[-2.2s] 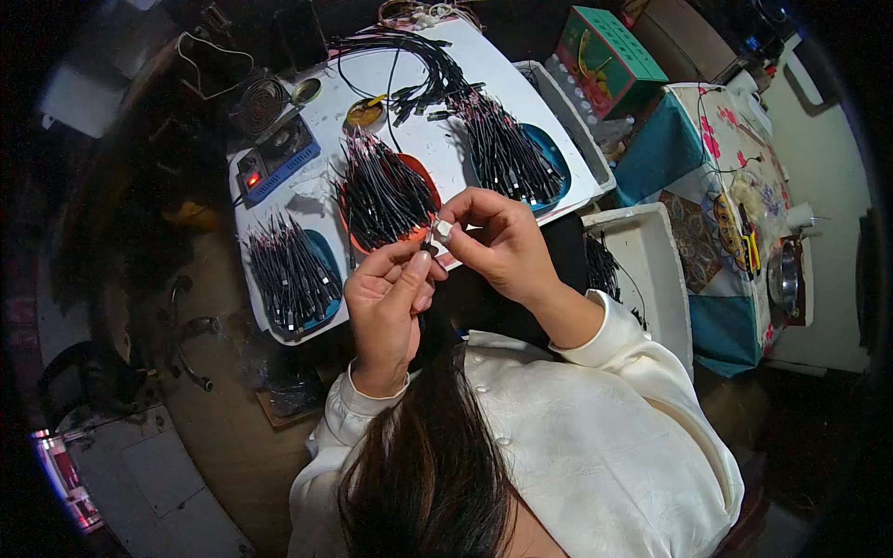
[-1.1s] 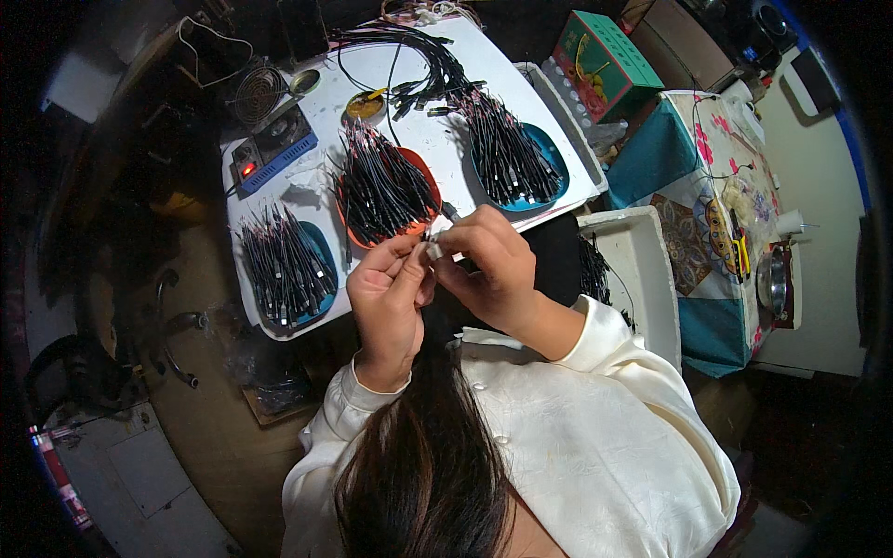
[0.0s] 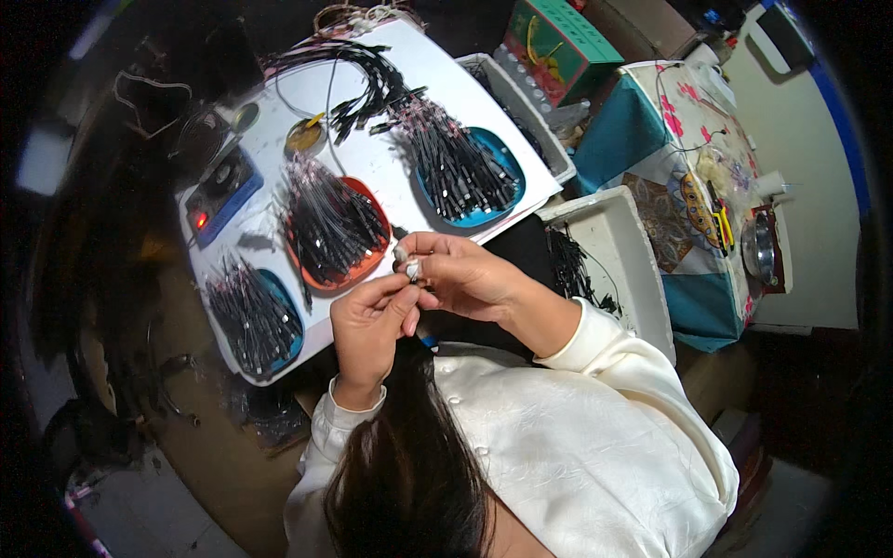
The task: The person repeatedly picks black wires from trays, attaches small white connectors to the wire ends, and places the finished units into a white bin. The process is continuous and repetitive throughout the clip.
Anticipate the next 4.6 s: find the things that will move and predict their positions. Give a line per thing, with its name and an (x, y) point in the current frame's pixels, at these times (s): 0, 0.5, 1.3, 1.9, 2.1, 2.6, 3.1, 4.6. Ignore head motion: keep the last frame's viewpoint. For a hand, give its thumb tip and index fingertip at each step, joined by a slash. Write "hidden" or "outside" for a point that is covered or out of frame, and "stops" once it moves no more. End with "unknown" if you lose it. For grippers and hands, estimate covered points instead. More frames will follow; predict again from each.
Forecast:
bunch of short black cables: (410, 304) (398, 288) (399, 302) (400, 301) (401, 302) (395, 284) (385, 267) (404, 294)
short black cable: hidden hidden hidden hidden hidden (459, 121) (429, 236) (408, 279)
left hand: (412, 288)/(418, 273) (398, 266)/(402, 263) (396, 276)/(403, 272) (399, 275)/(406, 271) (400, 276)/(407, 272) (386, 249)/(393, 239) (361, 237)/(372, 221) (403, 274)/(411, 256)
right hand: (410, 265)/(400, 256) (478, 162)/(491, 158) (477, 155)/(489, 155) (474, 157)/(484, 157) (475, 155)/(486, 156) (469, 132)/(468, 126) (431, 229)/(435, 218) (423, 259)/(414, 247)

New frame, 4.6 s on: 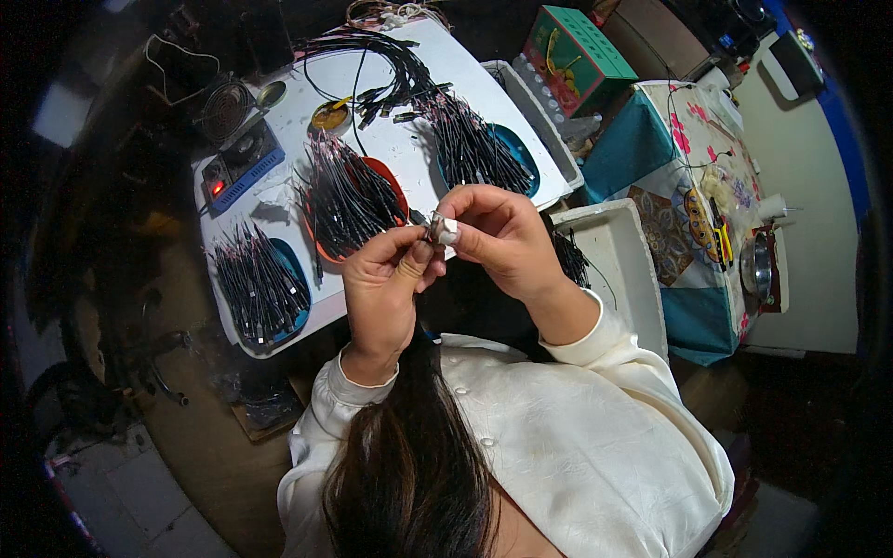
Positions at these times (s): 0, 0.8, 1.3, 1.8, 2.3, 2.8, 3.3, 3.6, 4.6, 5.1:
bunch of short black cables: (423, 265) (397, 279) (357, 286) (312, 184) (456, 360) (463, 379) (473, 365) (469, 361) (382, 323) (386, 311)
short black cable: (428, 251) (400, 274) (357, 286) (312, 184) (456, 360) (464, 373) (474, 361) (469, 358) hidden hidden
left hand: (424, 246)/(433, 231) (401, 270)/(412, 271) (349, 267)/(364, 262) (268, 141)/(293, 140) (464, 388)/(473, 389) (462, 369)/(467, 355) (473, 367)/(480, 352) (470, 361)/(476, 348) (371, 303)/(382, 305) (389, 302)/(401, 302)
right hand: (446, 231)/(438, 221) (412, 206)/(403, 201) (376, 77)/(382, 76) (462, 299)/(464, 284) (488, 332)/(469, 317) (488, 363)/(497, 353) (495, 355)/(488, 340) (487, 355)/(483, 343) (719, 189)/(724, 193) (586, 33)/(602, 32)

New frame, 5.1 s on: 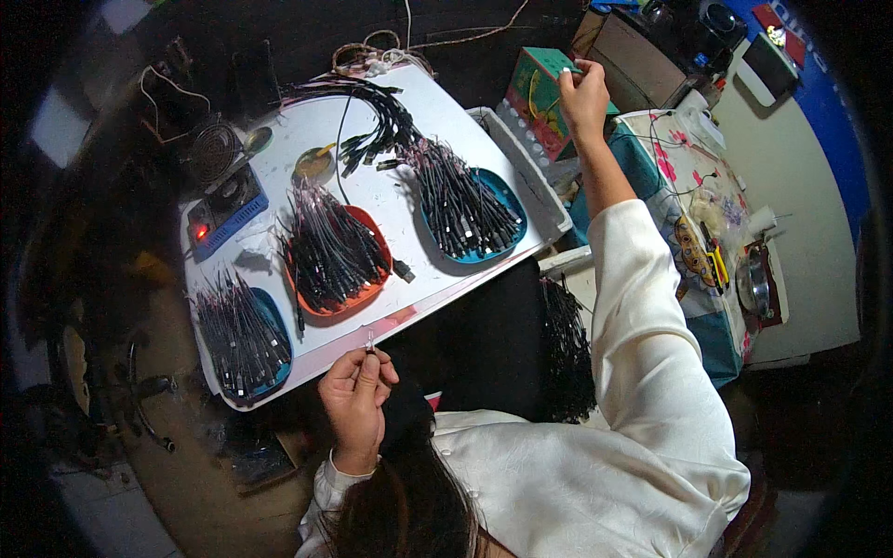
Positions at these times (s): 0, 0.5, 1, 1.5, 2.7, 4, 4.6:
bunch of short black cables: (371, 365) (368, 370) (391, 379) (437, 323) (446, 424) (476, 447) (488, 450)
long black USB cable: (342, 188) (340, 188) (352, 214) (482, 381) (448, 453) (453, 466) hidden
left hand: (373, 356)/(386, 356) (370, 363)/(381, 365) (392, 370)/(404, 370) (422, 280)/(435, 281) (455, 428)/(456, 409) (470, 437)/(489, 432) (487, 446)/(498, 434)
right hand: (565, 67)/(581, 65) (412, 276)/(414, 269) (416, 302)/(435, 291) (526, 437)/(528, 416) (467, 428)/(466, 416) (503, 428)/(489, 413) (516, 434)/(490, 419)

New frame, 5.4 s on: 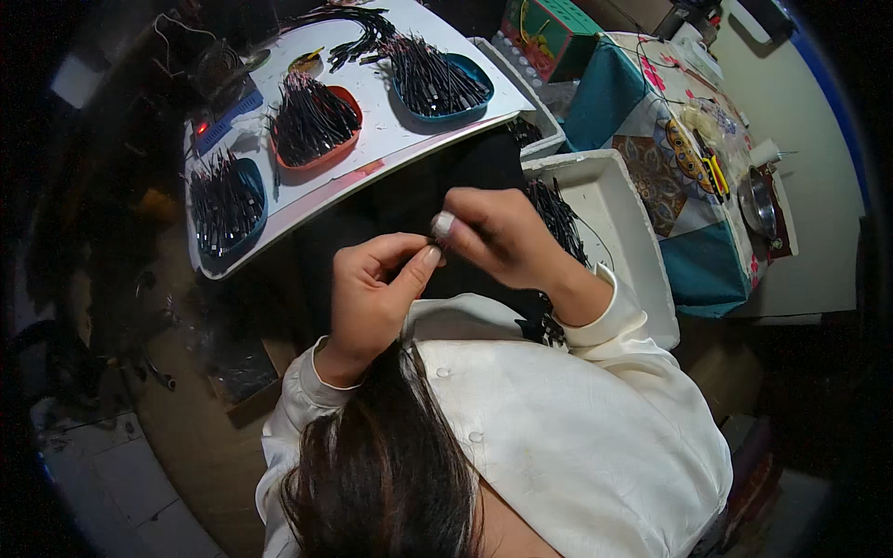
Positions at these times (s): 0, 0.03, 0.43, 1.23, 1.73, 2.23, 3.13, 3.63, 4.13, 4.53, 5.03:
bunch of short black cables: (428, 254) (432, 253) (439, 263) (438, 271) (445, 270) (440, 270) (422, 296) (435, 294) (435, 295) (425, 308) (428, 294)
left hand: (429, 250)/(436, 249) (427, 254)/(434, 253) (435, 262)/(445, 272) (436, 280)/(436, 271) (435, 288)/(441, 272) (435, 280)/(434, 272) (414, 293)/(426, 286) (434, 296)/(438, 291) (433, 295)/(440, 291) (419, 304)/(434, 300) (422, 298)/(433, 289)
right hand: (448, 222)/(469, 216) (463, 199)/(482, 202) (473, 260)/(458, 232) (476, 265)/(472, 245) (465, 263)/(461, 272) (464, 274)/(462, 258) (471, 263)/(457, 225) (458, 291)/(456, 284) (464, 290)/(461, 277) (463, 300)/(452, 284) (451, 292)/(447, 281)

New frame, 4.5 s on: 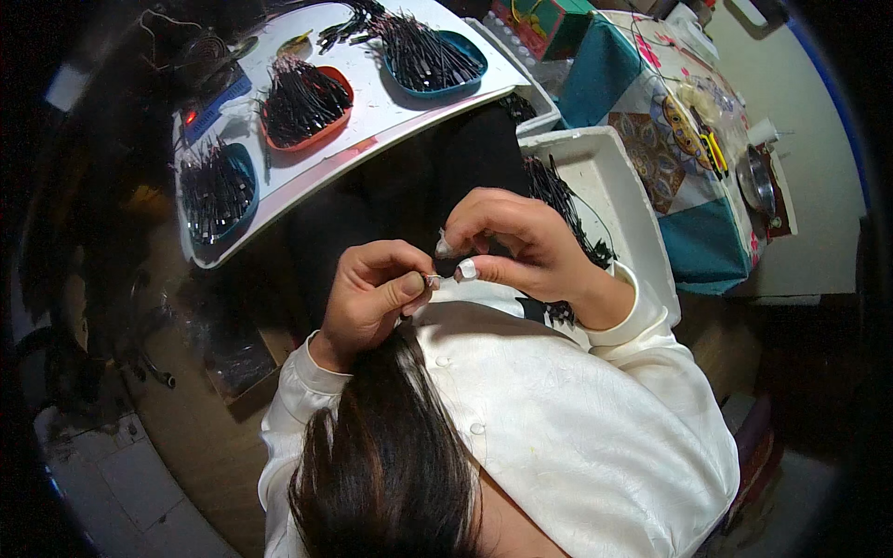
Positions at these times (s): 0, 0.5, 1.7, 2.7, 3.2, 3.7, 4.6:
bunch of short black cables: (424, 283) (427, 267) (262, 61) (261, 85) (263, 85) (203, 89) (205, 102)
long black USB cable: hidden hidden (293, 143) (267, 211) (268, 209) (269, 220) (278, 238)
left hand: (418, 279)/(433, 274) (421, 273)/(432, 263) (275, 33)/(274, 34) (276, 64)/(274, 64) (277, 64)/(277, 65) (205, 82)/(202, 82) (206, 95)/(203, 98)
right hand: (463, 273)/(452, 256) (451, 265)/(446, 253) (366, 179)/(357, 170) (372, 187)/(361, 182) stops

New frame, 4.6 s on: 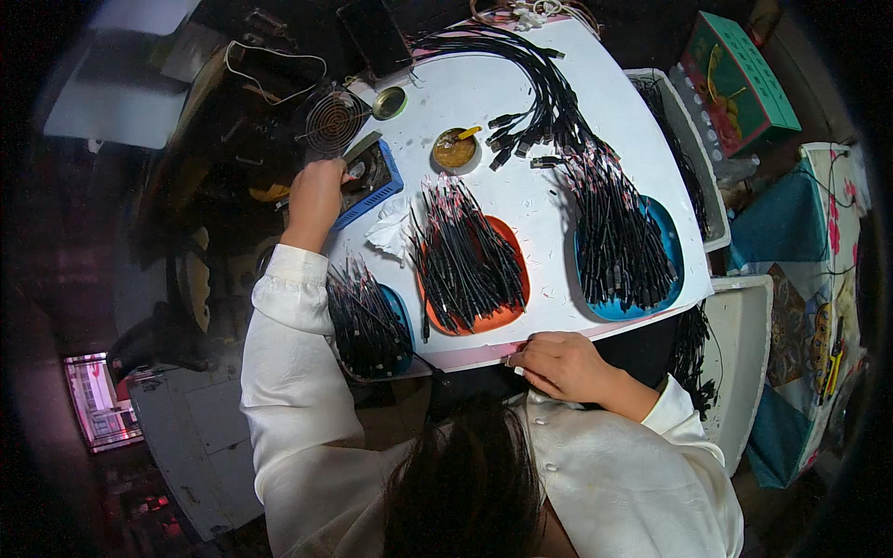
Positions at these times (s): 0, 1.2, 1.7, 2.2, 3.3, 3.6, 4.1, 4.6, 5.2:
bunch of short black cables: (343, 181) (548, 463) (768, 361) hidden hidden hidden hidden hidden hidden
long black USB cable: (427, 363) (555, 476) (726, 427) (705, 304) hidden hidden hidden hidden hidden
short black cable: hidden hidden hidden hidden (351, 306) (323, 310) (293, 304) (345, 350) (441, 399)
short black cable: hidden hidden hidden hidden (469, 262) (471, 262) (434, 224) (377, 279) (450, 397)
left hand: (343, 174)/(339, 174) (568, 492)/(585, 424) (534, 395)/(543, 378) (440, 353)/(443, 343) (354, 298)/(354, 297) (319, 300)/(323, 296) (277, 294)/(286, 287) (326, 332)/(336, 325) (425, 370)/(432, 356)
right hand: (525, 371)/(518, 361) (522, 467)/(523, 415) (745, 405)/(743, 397) (709, 305)/(713, 306) (474, 279)/(492, 277) (478, 277)/(493, 274) (430, 210)/(442, 206) (388, 270)/(388, 259) (462, 383)/(462, 365)

